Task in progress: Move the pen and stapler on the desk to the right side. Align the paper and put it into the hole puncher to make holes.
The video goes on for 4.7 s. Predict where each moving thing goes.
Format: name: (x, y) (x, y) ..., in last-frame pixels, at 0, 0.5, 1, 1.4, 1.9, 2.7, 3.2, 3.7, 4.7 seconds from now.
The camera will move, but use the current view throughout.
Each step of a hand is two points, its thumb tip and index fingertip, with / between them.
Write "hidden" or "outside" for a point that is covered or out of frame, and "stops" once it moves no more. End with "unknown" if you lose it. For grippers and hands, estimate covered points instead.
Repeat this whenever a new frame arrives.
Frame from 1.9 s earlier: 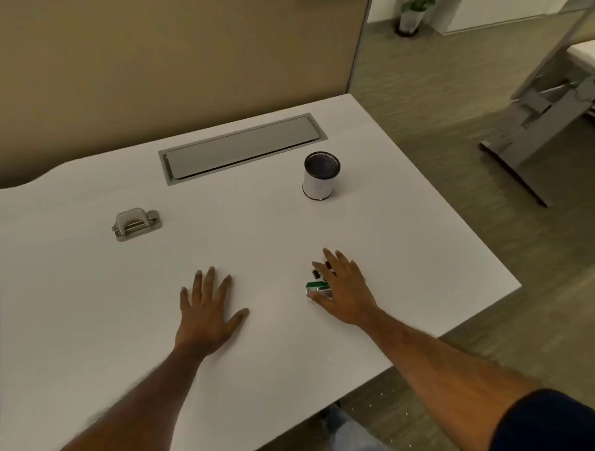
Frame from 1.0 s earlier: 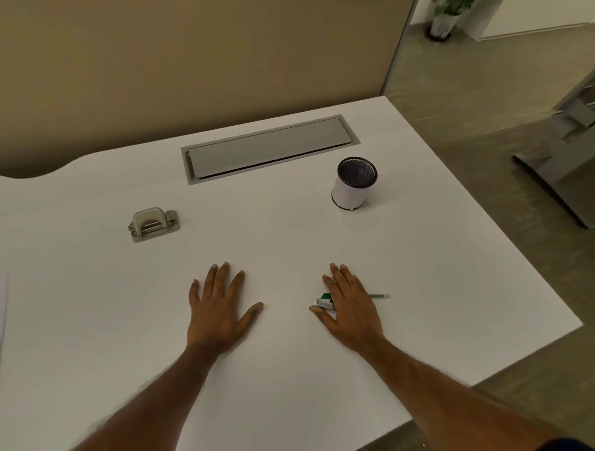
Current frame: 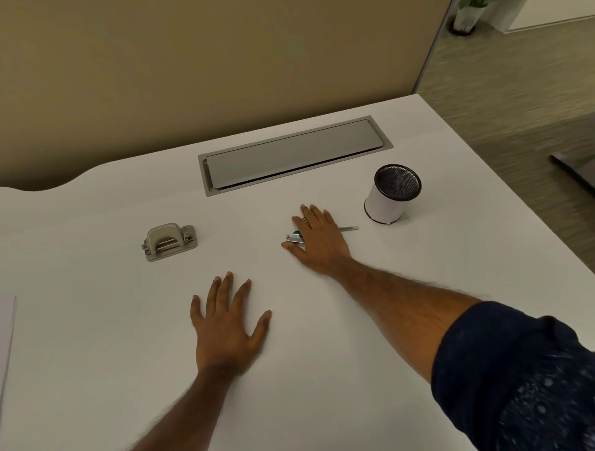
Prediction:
bunch of pens, stapler and binder clips: (297, 238) (293, 232) (310, 228) stops
stack of printed paper: (6, 339) (6, 339) (6, 339) (6, 339) (6, 339) (6, 339) outside outside outside
left hand: (264, 312)/(246, 283) (263, 311)/(246, 283) (263, 312)/(246, 280) (241, 372)/(222, 329) outside/(121, 405) outside outside outside outside
right hand: (286, 241)/(296, 218) (279, 239)/(290, 211) (290, 272)/(299, 239) (274, 329)/(281, 285) (213, 392)/(226, 336) outside/(9, 372) outside/(14, 405) outside outside

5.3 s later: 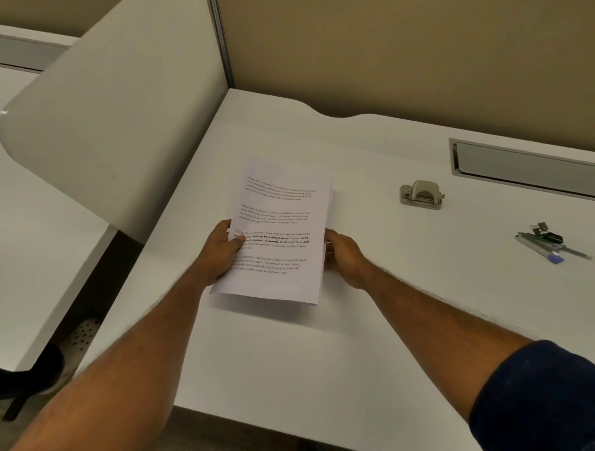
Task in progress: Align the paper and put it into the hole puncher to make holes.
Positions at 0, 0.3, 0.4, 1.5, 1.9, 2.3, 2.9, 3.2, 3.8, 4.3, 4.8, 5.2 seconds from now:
stack of printed paper: (276, 231) (314, 238) (327, 242) (426, 260) (422, 270) stops
left hand: (241, 234)/(239, 224) (277, 238)/(276, 228) (289, 241)/(290, 230) (385, 284)/(370, 269) (369, 278)/(367, 265) (377, 262)/(365, 257) (376, 254)/(354, 241) (367, 257)/(353, 242) (364, 258)/(351, 244) (364, 259)/(355, 247) (368, 260)/(355, 243) (365, 256)/(358, 239)
right hand: (319, 232)/(309, 245) (363, 223)/(340, 227) (362, 236)/(351, 232) (455, 276)/(459, 260) (486, 250)/(483, 250) (475, 250)/(474, 249) (471, 276)/(478, 245) (483, 314)/(493, 243) (472, 325)/(493, 247) (462, 323)/(484, 253) (469, 286)/(502, 251) (485, 267)/(477, 269)

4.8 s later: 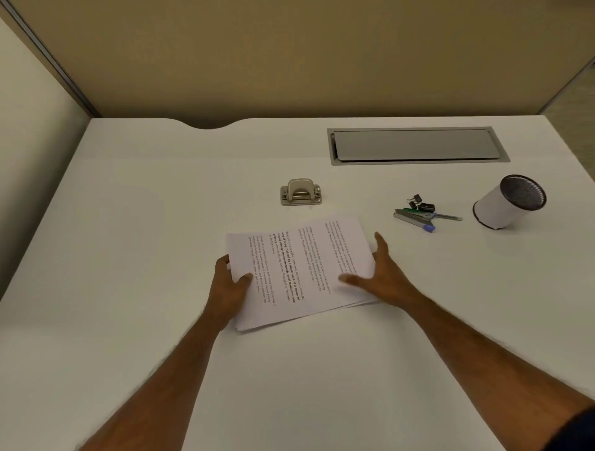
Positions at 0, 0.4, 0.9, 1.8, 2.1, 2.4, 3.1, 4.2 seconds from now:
stack of printed paper: (300, 270) (303, 268) (306, 247) (307, 238) (306, 238) (304, 235) (305, 230) (307, 230)
left hand: (247, 274)/(234, 259) (244, 270)/(235, 254) (248, 243)/(241, 226) (251, 234)/(243, 217) (250, 231)/(239, 211) (247, 228)/(237, 208) (246, 221)/(234, 206) (249, 225)/(240, 213)
right hand: (340, 278)/(373, 233) (361, 252)/(358, 256) (366, 239)/(362, 236) (365, 231)/(362, 226) (364, 232)/(363, 226) (364, 231)/(362, 226) (362, 223)/(360, 216) (295, 174)/(296, 174)

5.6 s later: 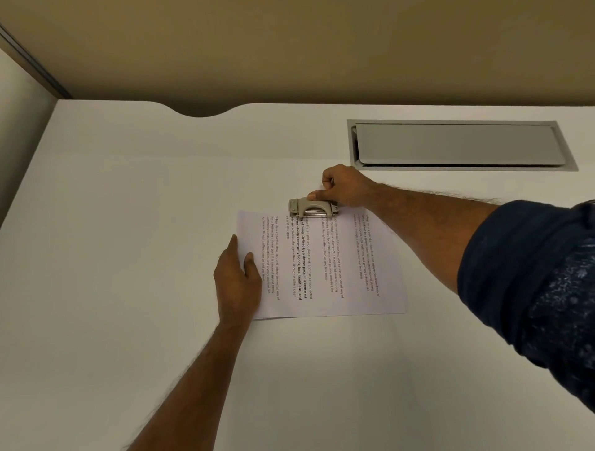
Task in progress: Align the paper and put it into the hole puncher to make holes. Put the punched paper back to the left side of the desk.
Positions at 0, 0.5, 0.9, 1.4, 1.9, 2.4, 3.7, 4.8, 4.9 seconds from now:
stack of printed paper: (319, 261) (319, 263) (321, 262) (320, 273) (322, 290) (323, 308) (388, 298) (380, 314) (378, 311)
left hand: (247, 254)/(232, 237) (247, 253)/(233, 236) (247, 253)/(236, 235) (246, 265)/(236, 246) (245, 284)/(238, 271) (237, 303)/(228, 288) (313, 334)/(311, 311) (327, 329)/(316, 293) (328, 327)/(316, 291)
right hand: (308, 198)/(331, 191) (307, 194)/(332, 192) (316, 179)/(328, 191) (349, 217)/(345, 214) (366, 238)/(367, 223) (425, 363)/(412, 404) (421, 325)/(452, 303) (405, 329)/(425, 298) (407, 327)/(431, 293)

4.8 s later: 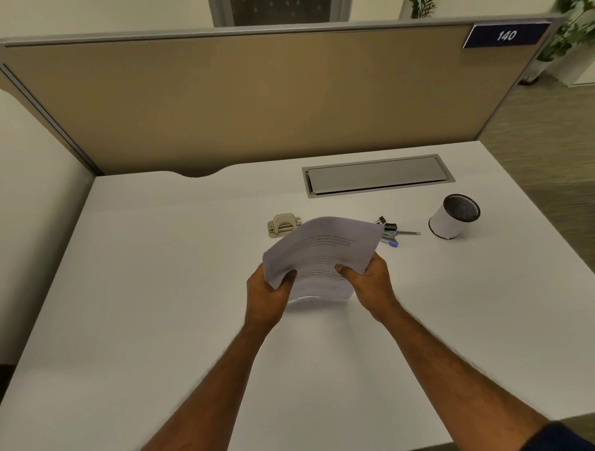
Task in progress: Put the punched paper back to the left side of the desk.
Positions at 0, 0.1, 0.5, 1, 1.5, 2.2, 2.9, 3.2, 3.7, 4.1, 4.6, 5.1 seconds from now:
stack of printed paper: (321, 259) (319, 257) (314, 258) (312, 256) (312, 252) (282, 211) (300, 248) (299, 260) (308, 250) (314, 252) (304, 262) (249, 291)
left hand: (293, 271)/(285, 254) (293, 270)/(284, 252) (289, 265)/(282, 253) (292, 268)/(285, 257) (290, 262)/(286, 253) (283, 247)/(269, 225) (246, 276)/(240, 265) (250, 287)/(241, 280) (246, 265)/(241, 254) (253, 270)/(252, 268) (272, 291)/(278, 291) (200, 309)/(207, 307)
right hand: (336, 265)/(343, 247) (337, 264)/(346, 244) (333, 262)/(341, 241) (333, 261)/(336, 243) (334, 261)/(336, 243) (349, 244)/(352, 227) (353, 249)/(357, 236) (349, 261)/(352, 248) (357, 252)/(360, 241) (357, 279)/(357, 267) (339, 296)/(341, 282) (306, 275)/(294, 284)

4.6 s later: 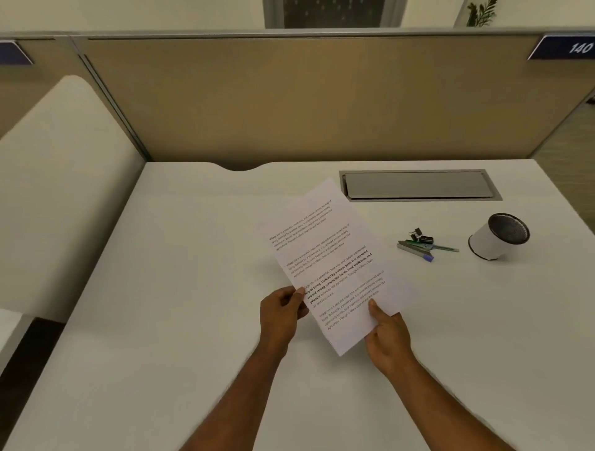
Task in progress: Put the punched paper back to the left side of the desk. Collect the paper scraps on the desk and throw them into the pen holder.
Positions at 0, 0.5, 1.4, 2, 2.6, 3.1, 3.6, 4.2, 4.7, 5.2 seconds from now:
stack of printed paper: (335, 265) (278, 286) (172, 311) (173, 314) (162, 313) stops
left hand: (301, 289)/(307, 290) (232, 297)/(238, 296) (125, 308)/(121, 306) (125, 317)/(116, 311) (199, 321)/(184, 302) (284, 340)/(267, 304) (321, 370)/(295, 310) (287, 335)/(278, 304) (285, 336)/(275, 304) (285, 335)/(273, 306)
right hand: (368, 304)/(370, 290) (337, 278)/(324, 286) (198, 300)/(201, 300) (213, 300)/(222, 303) (286, 313)/(290, 306) (365, 326)/(366, 313) (362, 356)/(357, 359) (327, 326)/(324, 319) (318, 402)/(304, 352) (320, 333)/(321, 292)

